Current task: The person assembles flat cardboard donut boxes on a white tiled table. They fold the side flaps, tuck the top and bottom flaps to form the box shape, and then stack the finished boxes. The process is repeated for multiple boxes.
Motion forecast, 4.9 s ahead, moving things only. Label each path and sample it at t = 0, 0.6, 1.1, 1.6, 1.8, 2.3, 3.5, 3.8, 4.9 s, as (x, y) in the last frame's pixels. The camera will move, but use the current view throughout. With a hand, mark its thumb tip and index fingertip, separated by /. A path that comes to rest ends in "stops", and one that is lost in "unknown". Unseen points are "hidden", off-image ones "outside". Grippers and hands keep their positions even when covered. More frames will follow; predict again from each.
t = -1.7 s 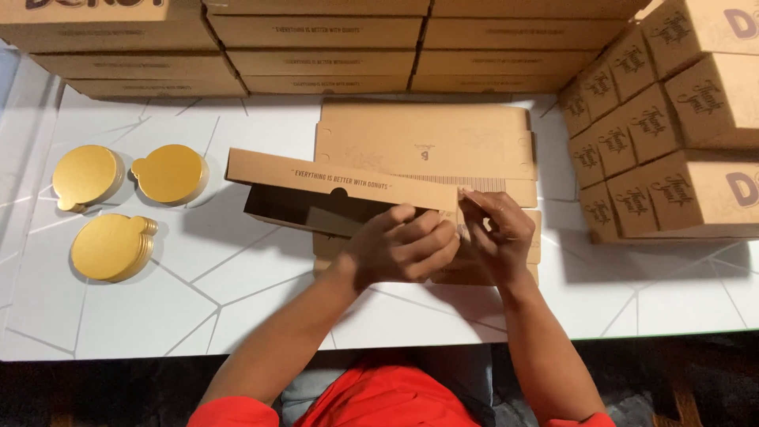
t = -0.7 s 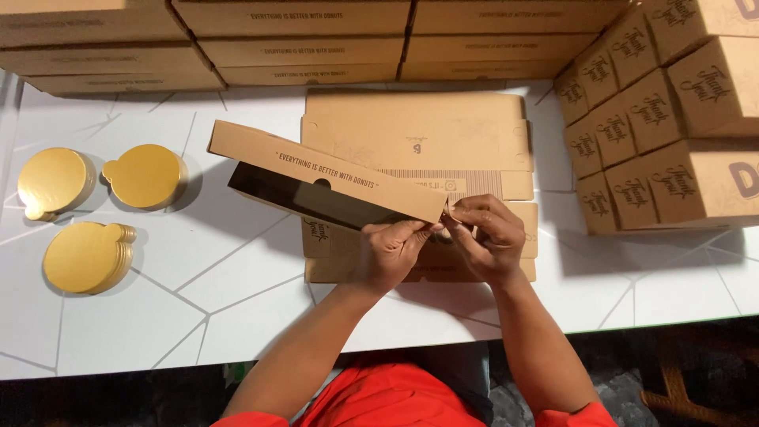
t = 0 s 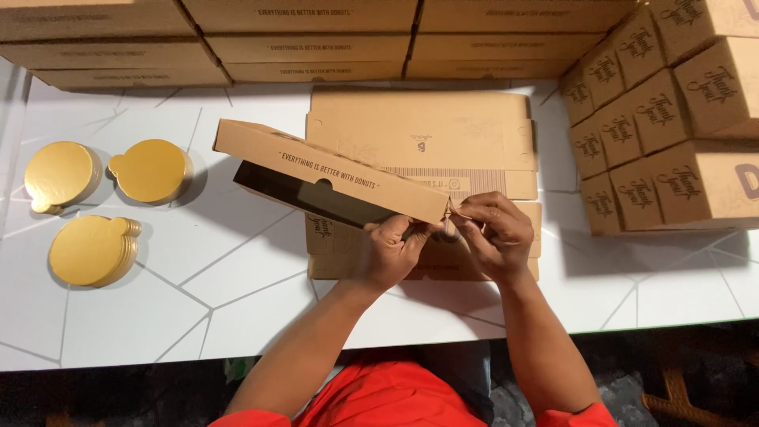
folded brown cardboard donut box: (337, 184) (336, 180) (341, 182) (345, 181) (373, 181) (395, 181) (399, 189) stops
left hand: (441, 218)/(428, 228) (422, 225)/(419, 241) (417, 226)/(409, 247) (426, 232)/(438, 226) (358, 236)/(352, 228) (280, 200)/(281, 154) (290, 222)/(307, 175) (309, 232)/(311, 180) (383, 231)/(375, 164)
right hand: (455, 215)/(455, 211) (439, 224)/(446, 225) (438, 224)/(458, 180) (452, 197)/(446, 164) (480, 187)/(475, 155) (495, 182)/(505, 138) (477, 220)/(486, 168) (483, 221)/(487, 177) (409, 233)/(410, 174)

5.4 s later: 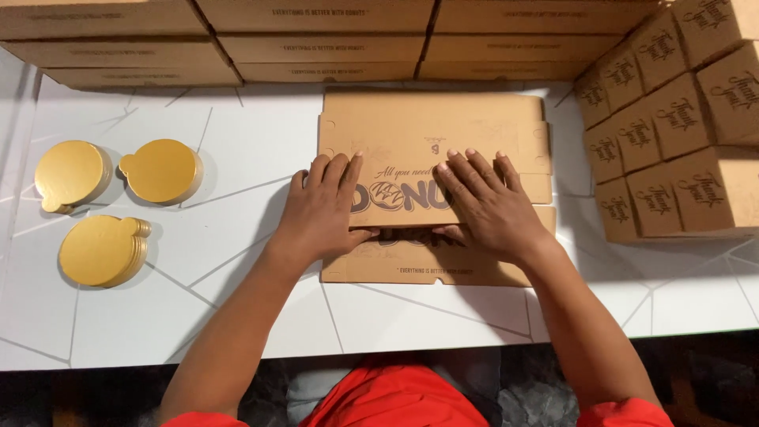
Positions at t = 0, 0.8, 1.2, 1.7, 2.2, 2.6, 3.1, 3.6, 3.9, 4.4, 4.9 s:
folded brown cardboard donut box: (403, 197) (408, 196) (406, 195) (409, 194) (412, 193) (412, 194) (407, 184) (416, 175) stops
left hand: (374, 237)/(358, 159) (372, 234)/(378, 159) (375, 234)/(381, 156) (349, 238)/(347, 155) (334, 240)/(334, 154) (334, 241)/(338, 157) (343, 224)/(323, 151) (372, 211)/(371, 160) (376, 204)/(387, 160) (359, 204)/(357, 152) (347, 194)/(274, 125)
right hand: (437, 234)/(440, 169) (436, 238)/(432, 154) (410, 239)/(398, 153) (447, 235)/(450, 153) (446, 234)/(450, 155) (450, 234)/(449, 153) (464, 223)/(455, 166) (467, 198)/(457, 151) (407, 198)/(406, 150) (461, 191)/(475, 135) (476, 193)/(478, 138)

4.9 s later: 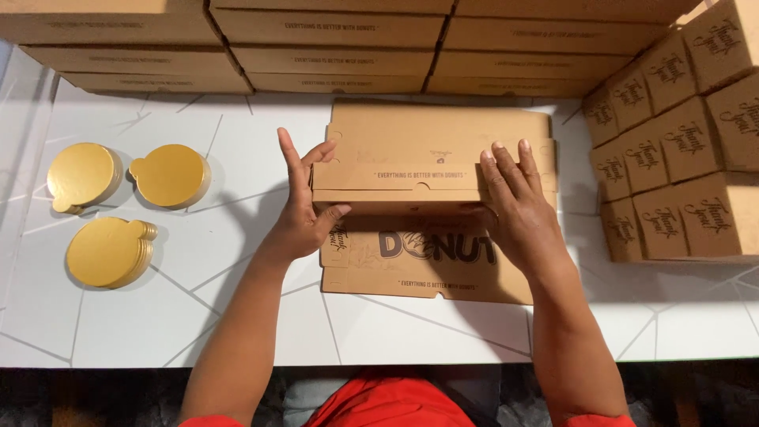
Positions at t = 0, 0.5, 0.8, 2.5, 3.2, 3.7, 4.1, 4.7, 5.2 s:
folded brown cardboard donut box: (417, 187) (420, 189) (441, 211) hidden hidden hidden hidden hidden hidden
flat brown cardboard donut box blank: (439, 227) (439, 227) (439, 227) (439, 227) (439, 227) (439, 227) (377, 184) (381, 181) (330, 65)
left hand: (351, 205)/(281, 137) (355, 220)/(332, 159) (374, 242)/(362, 188) (369, 236)/(371, 195) (368, 306)/(385, 243) (324, 292)/(338, 240) (315, 284)/(325, 251) (278, 264)/(298, 257) (59, 114)/(83, 104)
right hand: (480, 209)/(483, 155) (479, 212)/(483, 161) (453, 229)/(445, 182) unknown

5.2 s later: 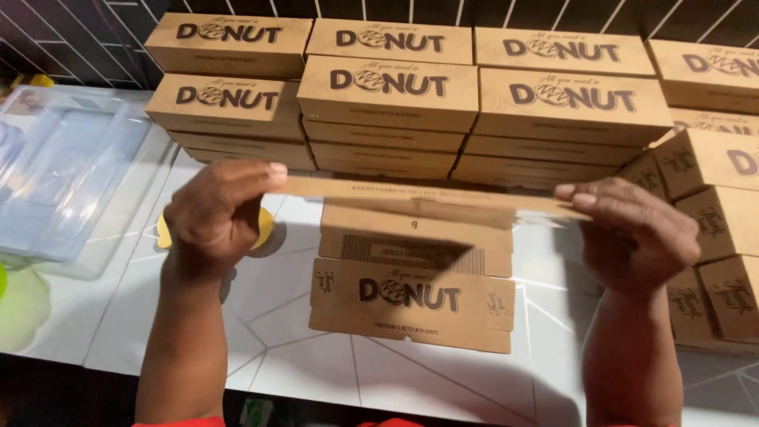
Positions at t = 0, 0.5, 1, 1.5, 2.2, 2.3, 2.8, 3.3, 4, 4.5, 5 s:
flat brown cardboard donut box blank: (425, 199) (388, 278) (397, 284) (395, 282) (398, 280) (399, 280) (397, 265) (396, 260) (396, 262) (395, 254) (410, 263)
left hand: (265, 186)/(280, 183) (321, 198)/(335, 190) (380, 235)/(386, 213) (340, 224)/(349, 208) (365, 360)/(388, 292) (360, 362)/(385, 309) (377, 313)/(385, 291) (389, 322)/(381, 284) (371, 327)/(368, 287) (365, 315)/(365, 290) (374, 257)/(369, 252)
right hand: (556, 212)/(574, 202) (458, 211)/(449, 203) (425, 238)/(418, 215) (441, 234)/(439, 211) (442, 233)/(440, 210) (443, 235)/(440, 210) (445, 248)/(438, 226) (417, 339)/(410, 292) (416, 327)/(409, 289) (429, 308)/(417, 294) (448, 259)/(445, 258)

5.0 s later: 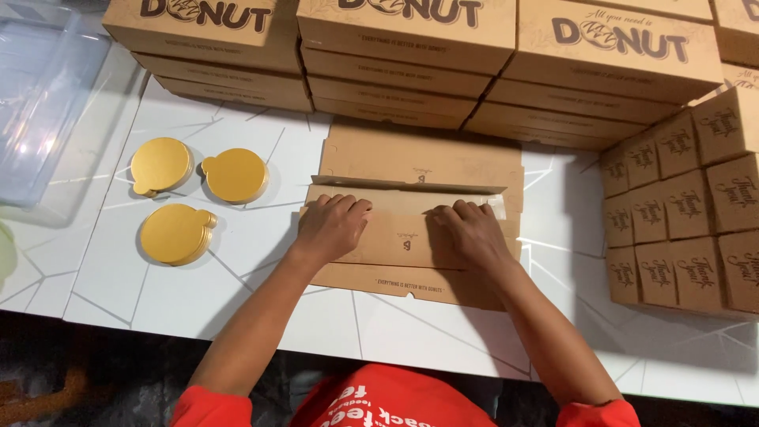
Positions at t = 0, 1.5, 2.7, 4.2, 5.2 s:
flat brown cardboard donut box blank: (406, 225) (405, 230) (401, 239) (403, 258) (405, 256)
left hand: (367, 218)/(361, 213) (381, 261)/(367, 212) (377, 270)/(369, 244) (390, 282)/(391, 243) (340, 281)/(343, 223)
right hand: (447, 222)/(443, 220) (435, 260)/(440, 216) (428, 300)/(424, 291) (407, 293)/(419, 243) (455, 273)/(458, 224)

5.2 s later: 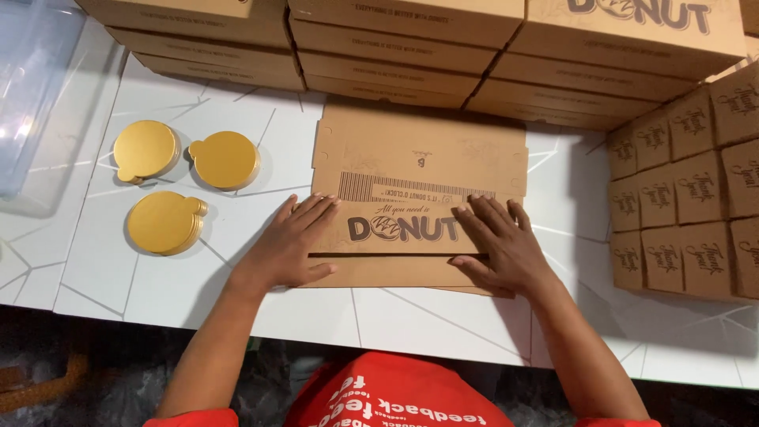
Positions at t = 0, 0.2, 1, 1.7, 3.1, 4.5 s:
flat brown cardboard donut box blank: (403, 242) (402, 240) (410, 214) (409, 218) (408, 220) (416, 221)
left hand: (337, 268)/(339, 208) (315, 225)/(317, 188) (330, 153)/(318, 142) (339, 145)/(346, 139) (359, 176)/(363, 149) (328, 249)/(325, 216)
right hand: (455, 259)/(458, 208) (492, 235)/(495, 197) (493, 166)/(510, 169) (498, 177)/(531, 157) (469, 196)/(474, 166) (486, 254)/(491, 222)

